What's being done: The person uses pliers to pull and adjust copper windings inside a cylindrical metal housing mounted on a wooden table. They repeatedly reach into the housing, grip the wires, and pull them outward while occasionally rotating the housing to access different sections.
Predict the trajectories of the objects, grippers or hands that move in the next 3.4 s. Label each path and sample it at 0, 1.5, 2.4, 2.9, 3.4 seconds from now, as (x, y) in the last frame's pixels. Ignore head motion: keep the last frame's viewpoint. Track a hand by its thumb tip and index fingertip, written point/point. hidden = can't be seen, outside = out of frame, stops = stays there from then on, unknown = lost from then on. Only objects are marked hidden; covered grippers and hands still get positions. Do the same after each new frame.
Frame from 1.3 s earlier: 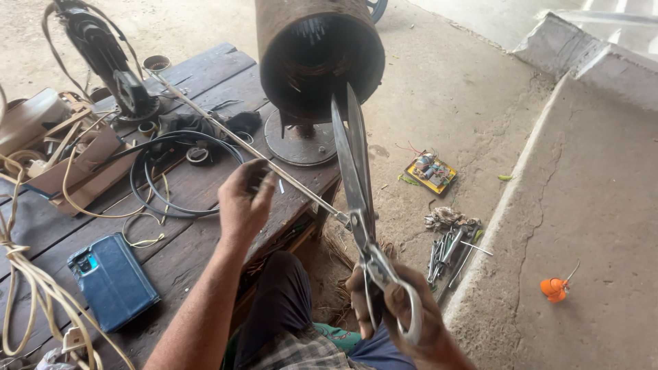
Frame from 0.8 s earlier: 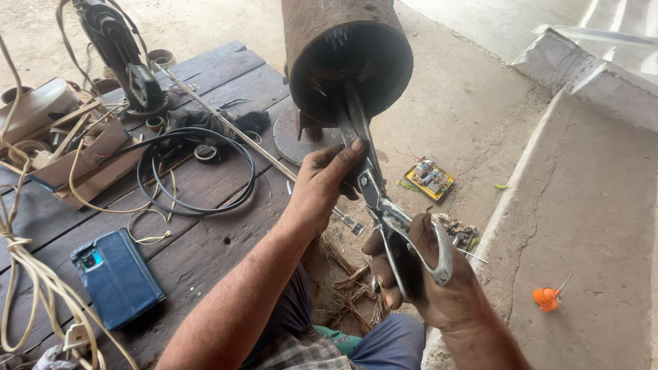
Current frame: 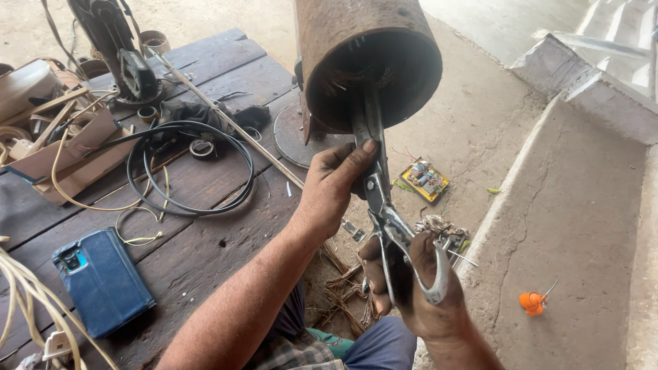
large metal scissors: (378, 195) (362, 145) (343, 130) (353, 107) (349, 137)
left hand: (368, 147)/(378, 166) (349, 198)/(353, 165) (359, 155)/(357, 168) (373, 120)/(366, 140) (365, 179)/(351, 190)
right hand: (430, 236)/(368, 251) (370, 174)/(351, 189) (334, 144)/(322, 156) (335, 108)/(334, 139) (333, 160)/(335, 189)

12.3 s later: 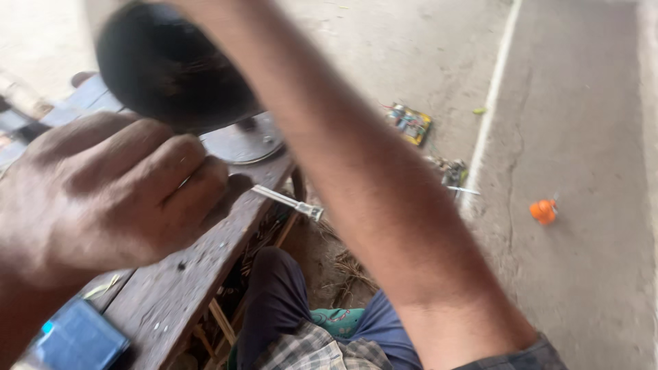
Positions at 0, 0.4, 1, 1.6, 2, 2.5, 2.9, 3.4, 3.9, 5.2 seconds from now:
large metal scissors: hidden hidden (281, 224) (260, 186) (253, 175) (256, 164) (245, 141) (244, 157) (215, 119) (206, 110)
rusty cylindrical metal housing: hidden (160, 76) (138, 60) stops
left hand: (227, 168)/(204, 168) (233, 233)/(221, 236) (262, 200)/(267, 182) (236, 137)/(266, 163) (232, 128)/(264, 156) (229, 124)/(266, 147) (214, 117)/(255, 157) (214, 192)/(261, 170) (207, 173)/(237, 133) (216, 140)/(234, 128)

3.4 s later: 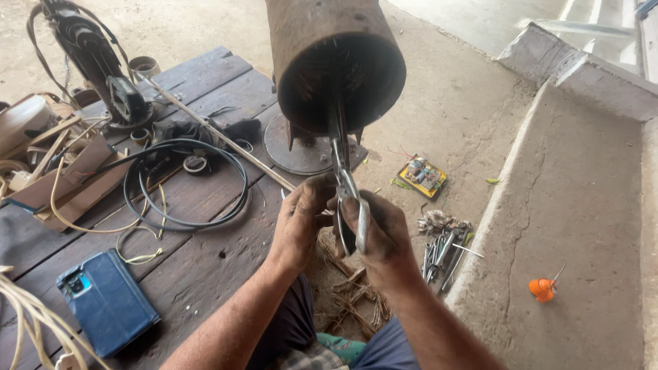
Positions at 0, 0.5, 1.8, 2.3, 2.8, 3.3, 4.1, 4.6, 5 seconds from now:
large metal scissors: (341, 164) (332, 125) (327, 115) (331, 133) (330, 138) (330, 132) (332, 138) (330, 120) (328, 141)
left hand: (312, 188)/(337, 180) (345, 168)/(332, 143) (355, 142)/(331, 137) (360, 176)/(330, 145) (362, 180)/(343, 144) (363, 171)/(345, 144) (363, 185)/(345, 153) (355, 145)/(346, 144) (358, 192)/(345, 173)
right hand: (352, 204)/(333, 213) (335, 145)/(323, 162) (325, 124)/(316, 134) (334, 150)/(323, 163) (334, 156)/(321, 169) (333, 147)/(317, 155) (324, 164)/(315, 158) (330, 128)/(319, 134) (323, 165)/(314, 162)

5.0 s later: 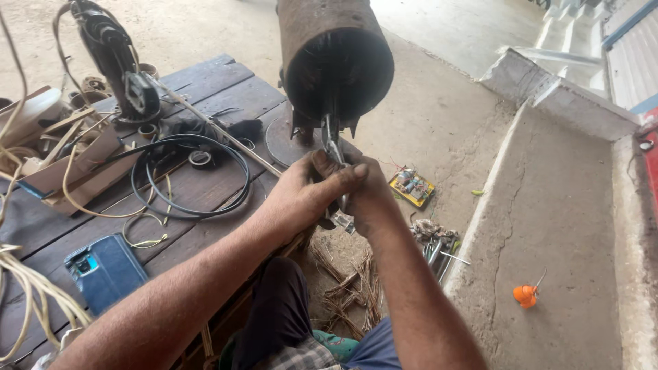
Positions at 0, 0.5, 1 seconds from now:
large metal scissors: (330, 132) (334, 123) (332, 118)
left hand: (357, 172)/(343, 164) (366, 152)/(353, 156) (358, 152)/(338, 145)
right hand: (325, 151)/(315, 153) (332, 134)/(324, 157) (329, 135)/(318, 154)

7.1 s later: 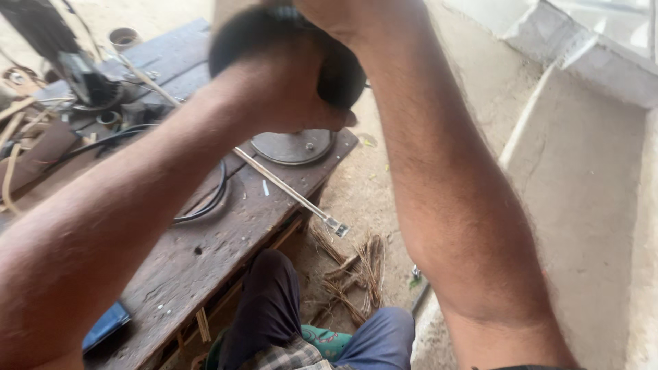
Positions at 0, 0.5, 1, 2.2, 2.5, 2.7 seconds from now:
large metal scissors: hidden hidden hidden (364, 238) (408, 190) (410, 176)
rusty cylindrical metal housing: (286, 46) (289, 44) (293, 40) (323, 42) (332, 40) (332, 46)
left hand: (343, 128)/(314, 79) (253, 111)/(211, 80) (252, 76)/outside (277, 97)/(238, 24) (303, 97)/(270, 35) (308, 103)/(273, 35)

